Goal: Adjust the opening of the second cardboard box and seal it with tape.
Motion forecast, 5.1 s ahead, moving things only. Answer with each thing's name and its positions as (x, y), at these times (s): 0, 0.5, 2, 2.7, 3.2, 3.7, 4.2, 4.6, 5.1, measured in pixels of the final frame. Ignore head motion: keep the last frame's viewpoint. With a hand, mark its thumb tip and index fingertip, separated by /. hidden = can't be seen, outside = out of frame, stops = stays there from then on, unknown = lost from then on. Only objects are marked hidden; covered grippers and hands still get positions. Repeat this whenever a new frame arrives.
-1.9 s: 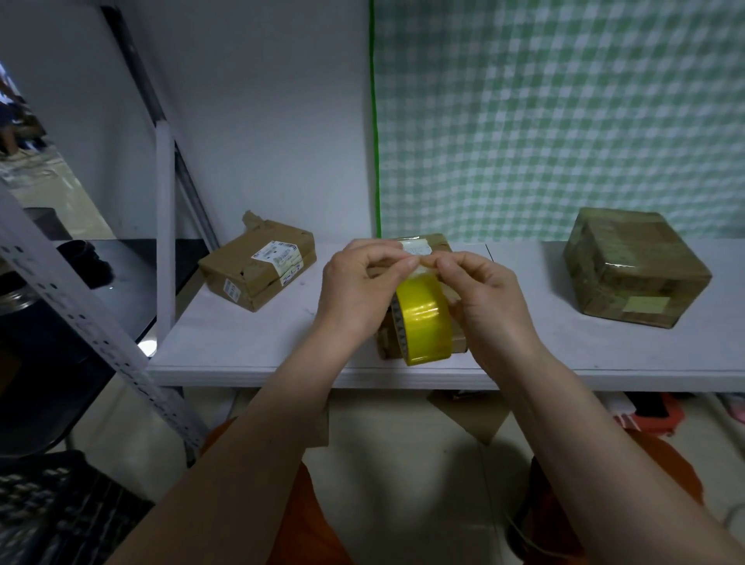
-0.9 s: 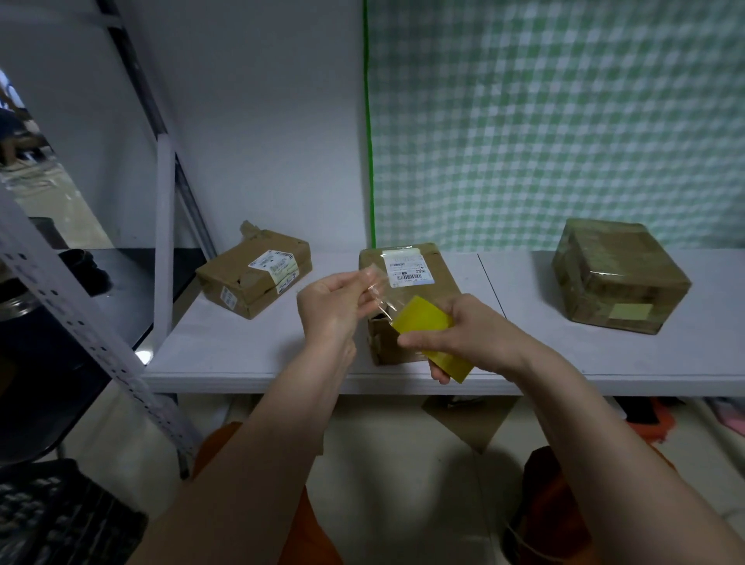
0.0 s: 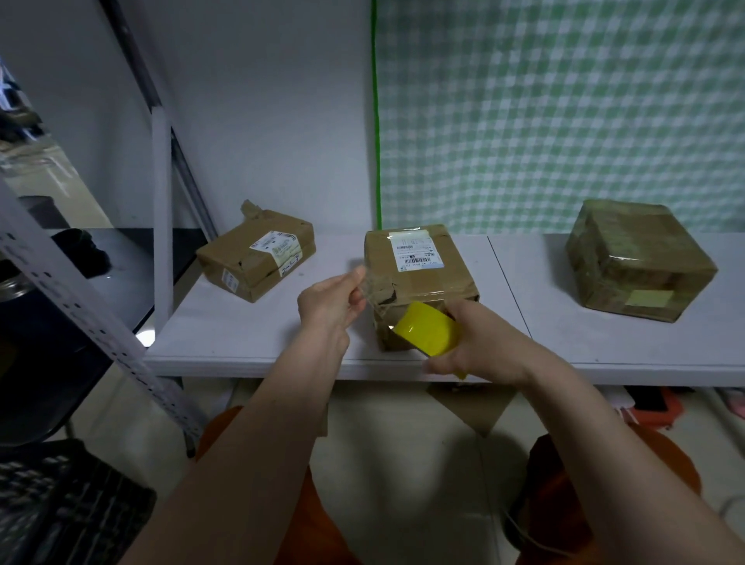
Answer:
yellow tape roll: (427, 331) (452, 268) (429, 263) (455, 259) (451, 263) (474, 259) (504, 259) (504, 259) (513, 282)
left hand: (366, 271)/(358, 278) (357, 261)/(351, 269) (354, 323)/(341, 302) (412, 326)/(383, 272) (427, 329)/(401, 271) (452, 318)/(422, 262) (448, 327)/(421, 265) (475, 316)/(447, 255) (468, 325)/(448, 261)
right hand: (420, 367)/(431, 329) (472, 256)/(497, 223) (435, 263)/(439, 265) (475, 263)/(471, 257) (478, 268)/(473, 271) (480, 273)/(479, 267) (520, 261)/(509, 259) (506, 268)/(510, 260) (515, 293)/(517, 283)

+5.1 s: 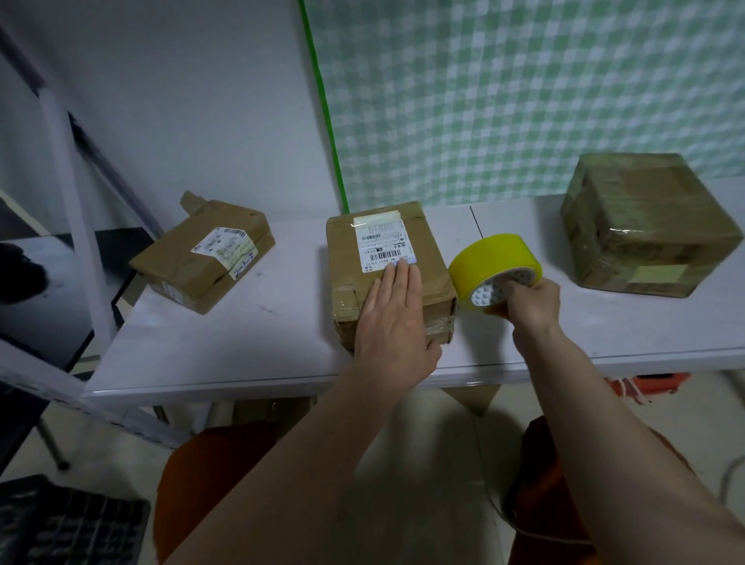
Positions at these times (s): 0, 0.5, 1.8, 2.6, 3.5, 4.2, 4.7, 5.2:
yellow tape roll: (495, 271) (492, 274) (386, 238) (429, 225) (465, 252) (411, 188) (313, 268) (384, 249)
cardboard box with white barcode label: (388, 275) (386, 273) (368, 282) (370, 273) (372, 272) (362, 251) (352, 295) (352, 293)
left hand: (441, 333)/(412, 258) (439, 307)/(404, 249) (375, 300)/(333, 255) (412, 282)/(340, 206) (409, 282)/(353, 214) (355, 268)/(306, 216) (336, 323)/(280, 273) (336, 331)/(304, 286)
right hand: (498, 285)/(499, 273) (488, 288)/(496, 287) (403, 235)/(406, 249) (421, 240)/(422, 243) (468, 256)/(470, 251) (416, 218)/(409, 230) (330, 272)/(337, 271) (405, 235)/(410, 244)

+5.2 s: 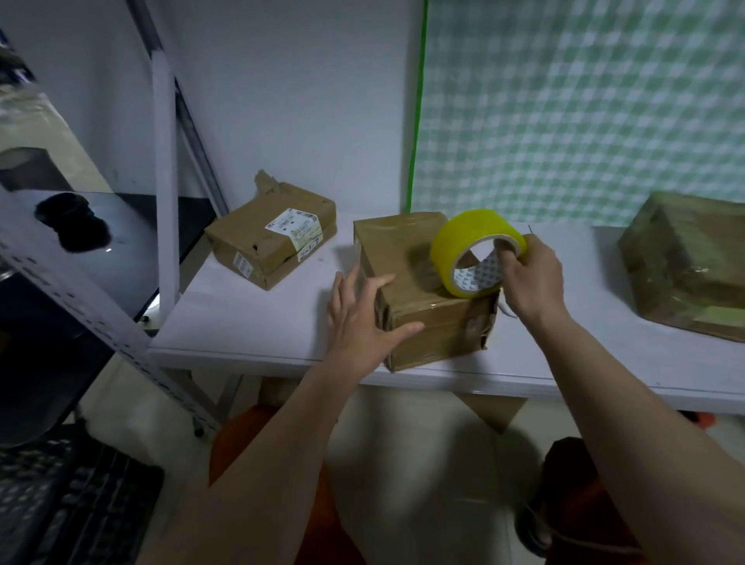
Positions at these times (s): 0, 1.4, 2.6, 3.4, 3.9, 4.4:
yellow tape roll: (477, 253) (510, 247) (491, 224) (480, 243) (485, 239) (503, 231)
cardboard box with white barcode label: (424, 291) (431, 281) (419, 266) (421, 284) stops
left hand: (422, 324)/(393, 276) (488, 297)/(425, 228) (444, 292)/(416, 237) (453, 315)/(402, 249) (467, 294)/(394, 219) (465, 294)/(396, 222)
right hand: (503, 242)/(506, 252) (520, 250)/(513, 255) (483, 241)/(480, 247) (482, 242)/(485, 246) (492, 233)/(491, 243) (521, 229)/(518, 223)

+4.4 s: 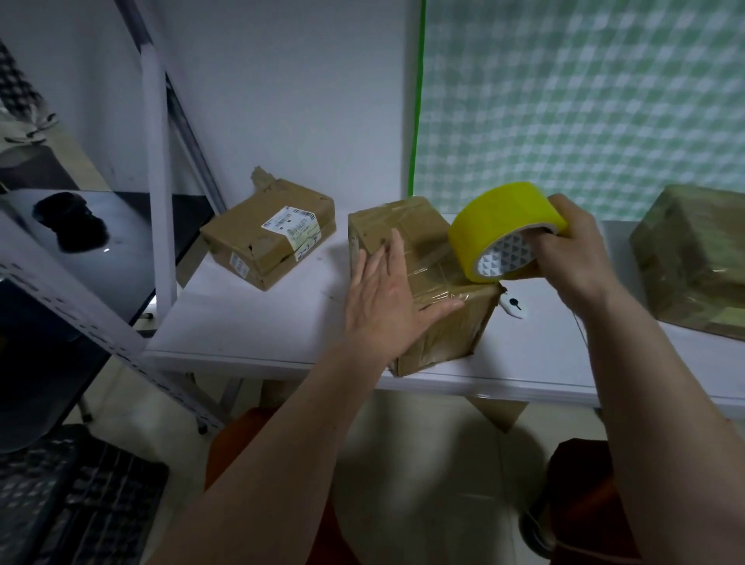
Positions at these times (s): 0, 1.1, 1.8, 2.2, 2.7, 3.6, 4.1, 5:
yellow tape roll: (505, 231) (501, 216) (517, 222) (538, 231) (529, 260) (513, 296) (503, 292) (499, 209)
cardboard box with white barcode label: (421, 285) (439, 290) (451, 286) (460, 278) (468, 274) (452, 266) (434, 269) (418, 256)
left hand: (465, 298)/(392, 222) (478, 299)/(405, 226) (485, 293)/(402, 216) (487, 297)/(402, 219) (484, 297)/(406, 224) (502, 285)/(477, 256) (477, 290)/(451, 260) (463, 301)/(407, 258)
right hand: (524, 228)/(521, 223) (508, 206)/(493, 206) (530, 216)/(520, 218) (553, 225)/(546, 225) (538, 265)/(529, 253) (513, 298)/(516, 293) (512, 301)/(510, 278) (494, 233)/(495, 226)

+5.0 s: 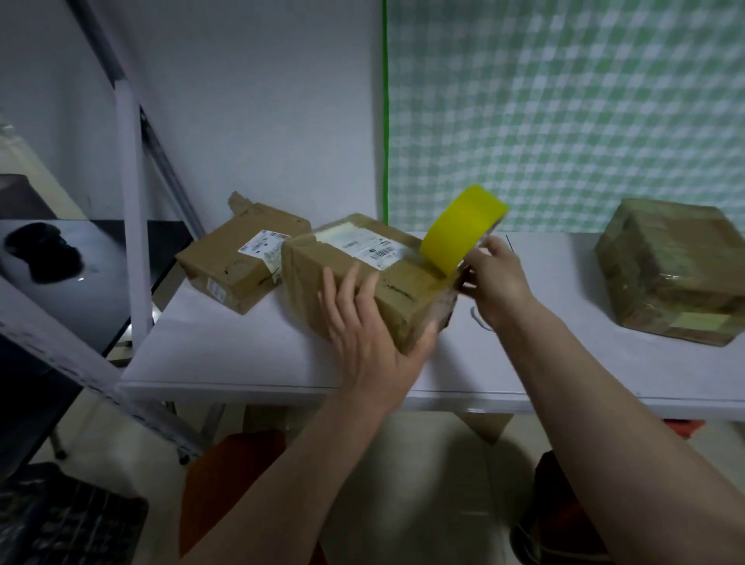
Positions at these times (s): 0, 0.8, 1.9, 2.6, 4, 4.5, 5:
yellow tape roll: (463, 228) (448, 238) (458, 233) (439, 235) (443, 219) (439, 216) (422, 208)
cardboard box with white barcode label: (368, 283) (381, 307) (380, 317) stops
small white box cutter: (480, 317) (480, 317) (480, 317) (481, 310) (466, 292) (453, 278) (491, 298)
left hand: (429, 319)/(376, 279) (452, 308)/(407, 254) (456, 288)/(414, 223) (450, 266)/(437, 277) (446, 251)/(446, 247) (446, 251)/(442, 246) (434, 245)/(430, 244)
right hand: (460, 252)/(460, 245) (454, 238)/(447, 223) (453, 228)/(457, 217) (485, 300)/(479, 297) (453, 295)/(462, 291) (453, 276)/(457, 276) (479, 303)/(491, 299)

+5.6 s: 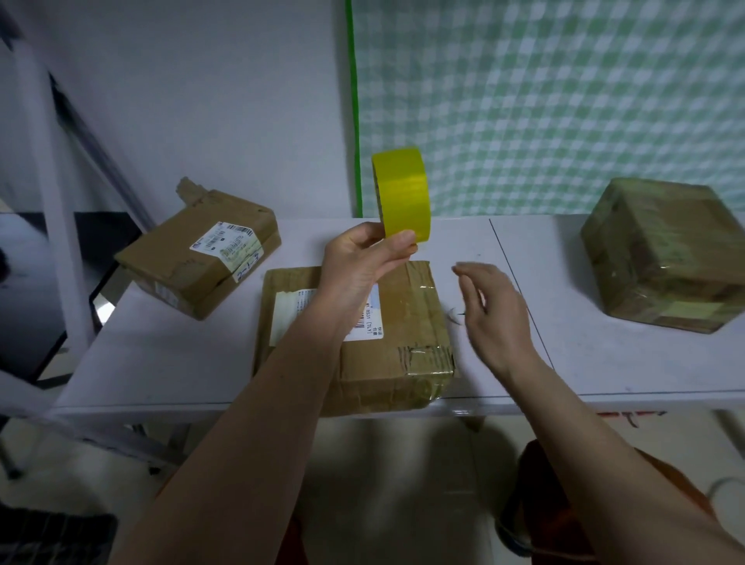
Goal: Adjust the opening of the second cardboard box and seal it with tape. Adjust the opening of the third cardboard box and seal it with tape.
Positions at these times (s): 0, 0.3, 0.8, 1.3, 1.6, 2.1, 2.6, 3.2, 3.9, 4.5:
yellow tape roll: (402, 195) (366, 209) (235, 263) (452, 158) (541, 149) (551, 174) (319, 285) (229, 327) (232, 337) (235, 338)
cardboard box with white barcode label: (355, 335) (352, 344) (353, 342) (502, 273) (549, 262) (561, 275) (569, 265) stops
small flat cardboard box with torn flap: (199, 252) (199, 252) (199, 252) (199, 252) (199, 252) (199, 252) (199, 252) (199, 252) (209, 244) (273, 174)
left hand: (413, 239)/(407, 234) (382, 254)/(371, 253) (270, 303)/(270, 300) (477, 207)/(465, 207) (555, 191)/(541, 192) (556, 211)/(547, 208) (318, 330)/(317, 314) (203, 348)/(209, 344) (196, 298)/(176, 278) (226, 238)/(229, 235)
right hand: (464, 278)/(455, 268) (370, 357)/(397, 286) (417, 314)/(416, 318) (600, 267)/(581, 264) (660, 259)/(642, 246) (664, 242)/(683, 221) (317, 280)/(329, 258) (230, 343)/(232, 308) (240, 371)/(249, 342) (334, 288)/(342, 276)

